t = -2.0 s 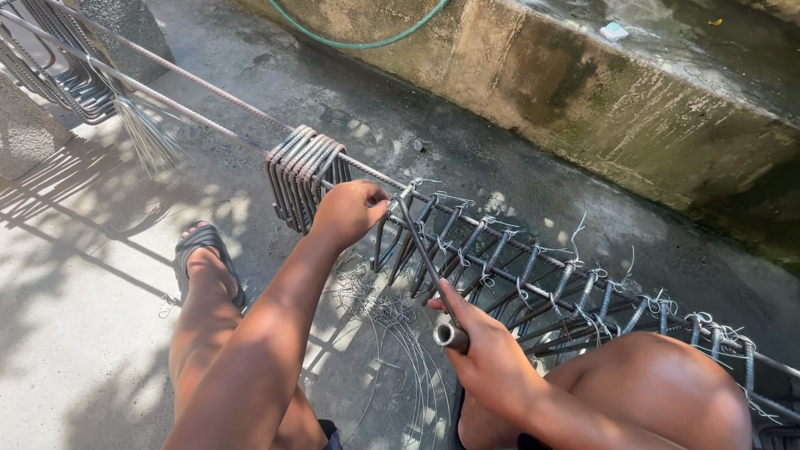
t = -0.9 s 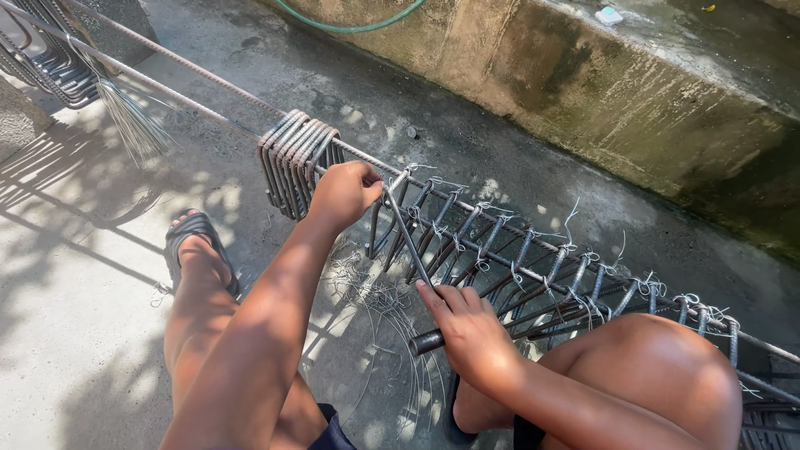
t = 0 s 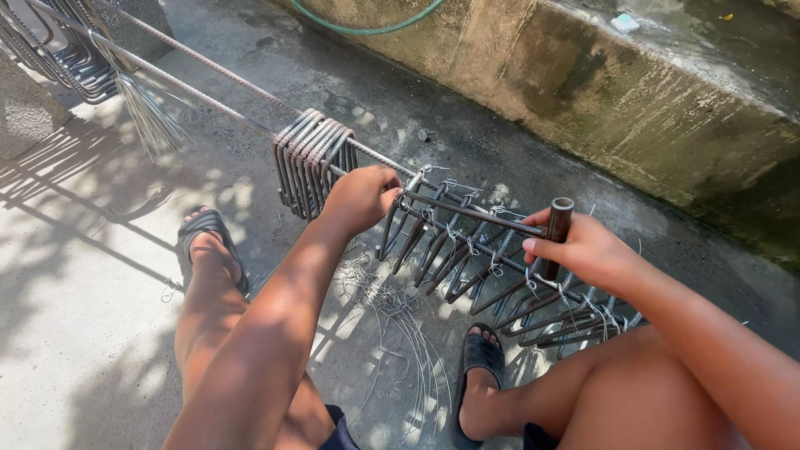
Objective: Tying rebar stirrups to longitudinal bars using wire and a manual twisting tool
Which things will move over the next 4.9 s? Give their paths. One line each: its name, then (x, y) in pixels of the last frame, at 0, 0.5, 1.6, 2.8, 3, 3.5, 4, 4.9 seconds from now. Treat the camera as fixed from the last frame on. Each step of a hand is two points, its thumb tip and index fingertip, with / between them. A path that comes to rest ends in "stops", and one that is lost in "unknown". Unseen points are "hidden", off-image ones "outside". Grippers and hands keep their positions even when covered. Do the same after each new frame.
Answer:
T-handle metal wire twisting tool: (494, 221) (495, 164) (402, 127) (331, 273) (360, 294) (402, 303) (432, 280) (424, 288)
left hand: (394, 194)/(395, 192) (394, 194)/(396, 190) (397, 223)/(400, 218) (322, 248)/(326, 245) (282, 219)/(288, 219) (389, 264)/(390, 269) (398, 222)/(400, 212) (407, 209)/(400, 206)
right hand: (530, 248)/(522, 227) (545, 157)/(553, 150) (388, 53)/(391, 55) (266, 335)/(270, 318) (322, 372)/(333, 359) (405, 386)/(409, 365) (465, 348)/(462, 332) (443, 358)/(446, 338)

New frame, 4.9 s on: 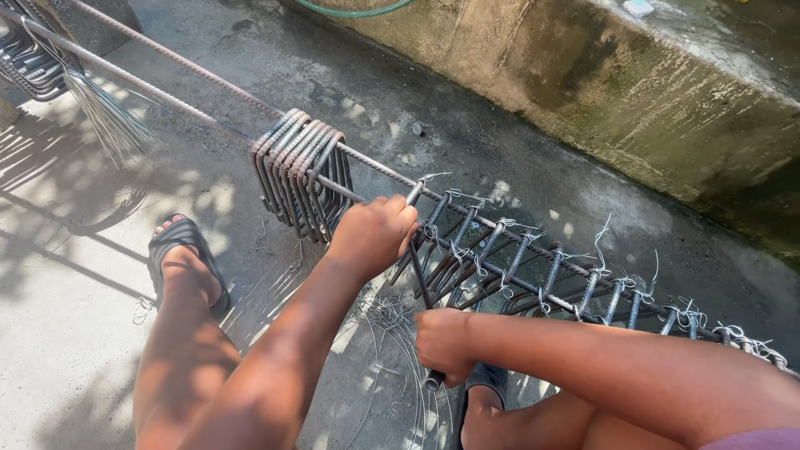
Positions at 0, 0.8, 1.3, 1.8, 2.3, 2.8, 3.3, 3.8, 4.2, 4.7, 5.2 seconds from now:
T-handle metal wire twisting tool: (426, 302) (453, 289) (493, 273) (456, 334) (414, 305) (279, 348) (513, 150) (505, 207) (486, 229) (473, 246) (472, 252)
left hand: (408, 223)/(401, 219) (386, 228)/(397, 211) (391, 235)/(381, 241) (395, 235)/(386, 247) (400, 234)/(391, 246) (389, 237)/(384, 245) (407, 225)/(391, 242) (406, 241)/(395, 253) (402, 237)/(393, 252) (403, 237)/(392, 252) (405, 237)/(393, 243)
right hand: (448, 379)/(450, 356) (509, 398)/(511, 371) (562, 331)/(532, 314) (479, 403)/(456, 401) (433, 333)/(395, 305) (300, 391)/(260, 324) (515, 78)/(489, 143) (499, 217)/(502, 220) (493, 235)/(483, 240) (468, 253)/(464, 249) (469, 258)/(463, 256)

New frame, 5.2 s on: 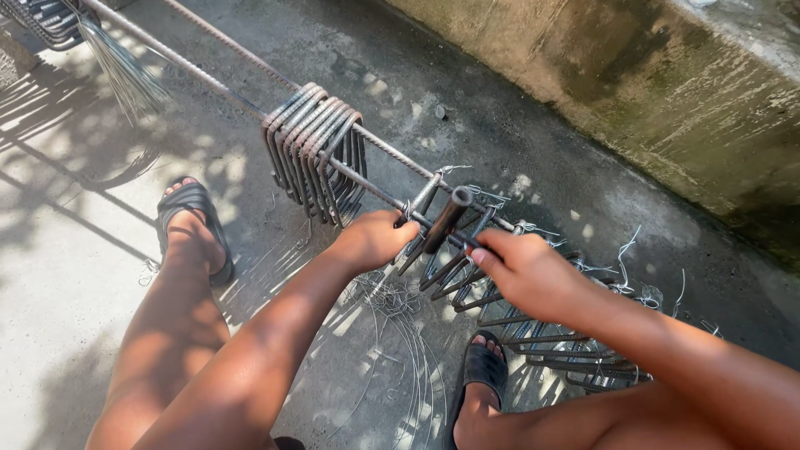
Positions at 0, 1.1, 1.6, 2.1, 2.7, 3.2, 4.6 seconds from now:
T-handle metal wire twisting tool: (485, 251) (501, 225) (504, 225) (505, 227) (504, 227) (503, 228) (540, 200)
left hand: (415, 227)/(402, 233) (413, 231)/(397, 233) (414, 233)/(399, 236) (413, 233)/(398, 237) (414, 234)/(395, 231) (411, 231)/(394, 232) (412, 254)/(407, 255)
right hand: (481, 258)/(475, 255) (502, 236)/(496, 232) (504, 231)/(498, 226) (507, 233)/(501, 229) (508, 235)/(502, 230) (507, 237)/(501, 232) (546, 212)/(534, 211)

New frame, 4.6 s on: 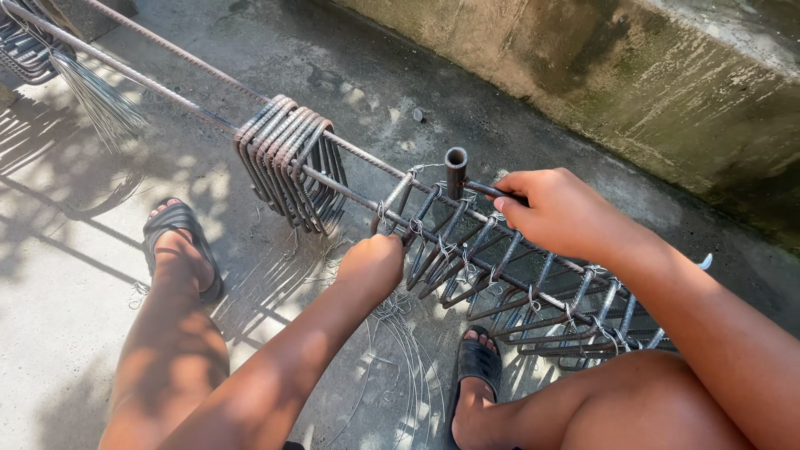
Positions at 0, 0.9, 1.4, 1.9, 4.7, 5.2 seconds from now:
T-handle metal wire twisting tool: (502, 195) (497, 174) (506, 162) (497, 177) (311, 363) (311, 363)
left hand: (393, 257)/(388, 259) (398, 255)/(384, 264) (393, 255)/(380, 265) (394, 256)/(381, 266) (314, 290)/(318, 290) (334, 282)/(334, 285)
right hand: (509, 206)/(500, 206) (497, 181)/(486, 176) (505, 168)/(499, 158) (499, 179)/(493, 172) unknown

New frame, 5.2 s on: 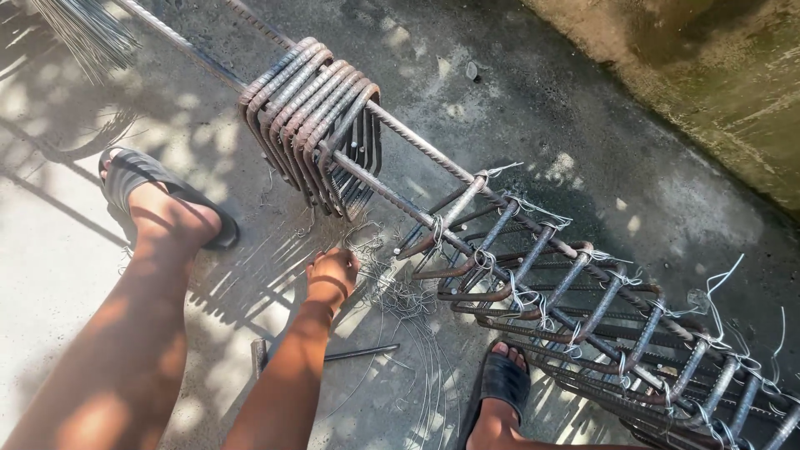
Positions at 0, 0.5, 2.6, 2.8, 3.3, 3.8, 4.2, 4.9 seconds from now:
bent scrap of tie wire: hidden (353, 277) (303, 247) (319, 260) (414, 294) outside outside outside
left hand: (356, 264)/(355, 267) (348, 267)/(350, 268) (299, 246)/(304, 241) (308, 276)/(310, 267) (395, 337)/(399, 311) outside outside outside

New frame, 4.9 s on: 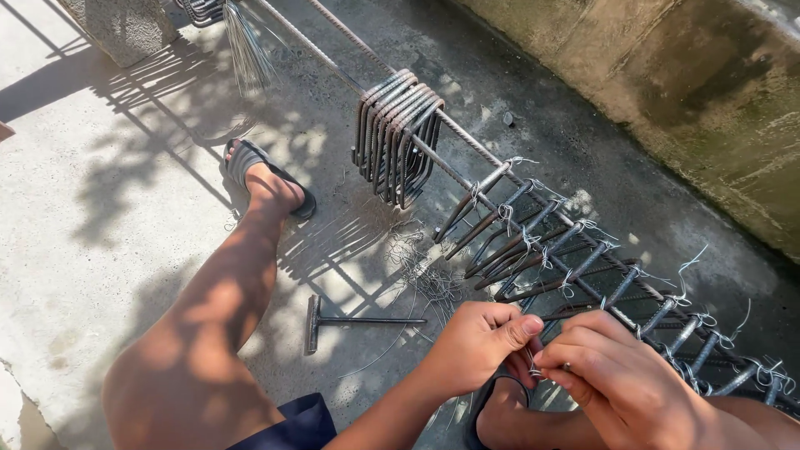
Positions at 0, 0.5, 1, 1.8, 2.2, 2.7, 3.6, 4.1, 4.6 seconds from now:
bent scrap of tie wire: (534, 363) (504, 332) (528, 357) (517, 365) (506, 314) (250, 255) hidden hidden hidden
left hand: (538, 329)/(528, 355) (493, 286)/(490, 332) (540, 312)/(535, 361) (502, 312)/(480, 349) (494, 299)/(516, 320) (241, 241)/(259, 248) (101, 291)/(116, 286) (401, 255)/(405, 252) (403, 232)/(399, 232)
right hand: (553, 385)/(542, 362) (580, 351)/(566, 323) (537, 364)/(555, 329) (575, 372)/(577, 366) (542, 351)/(538, 347) (556, 305)/(530, 272) (533, 299)/(523, 279) (578, 282)/(555, 261) (623, 280)/(589, 254)

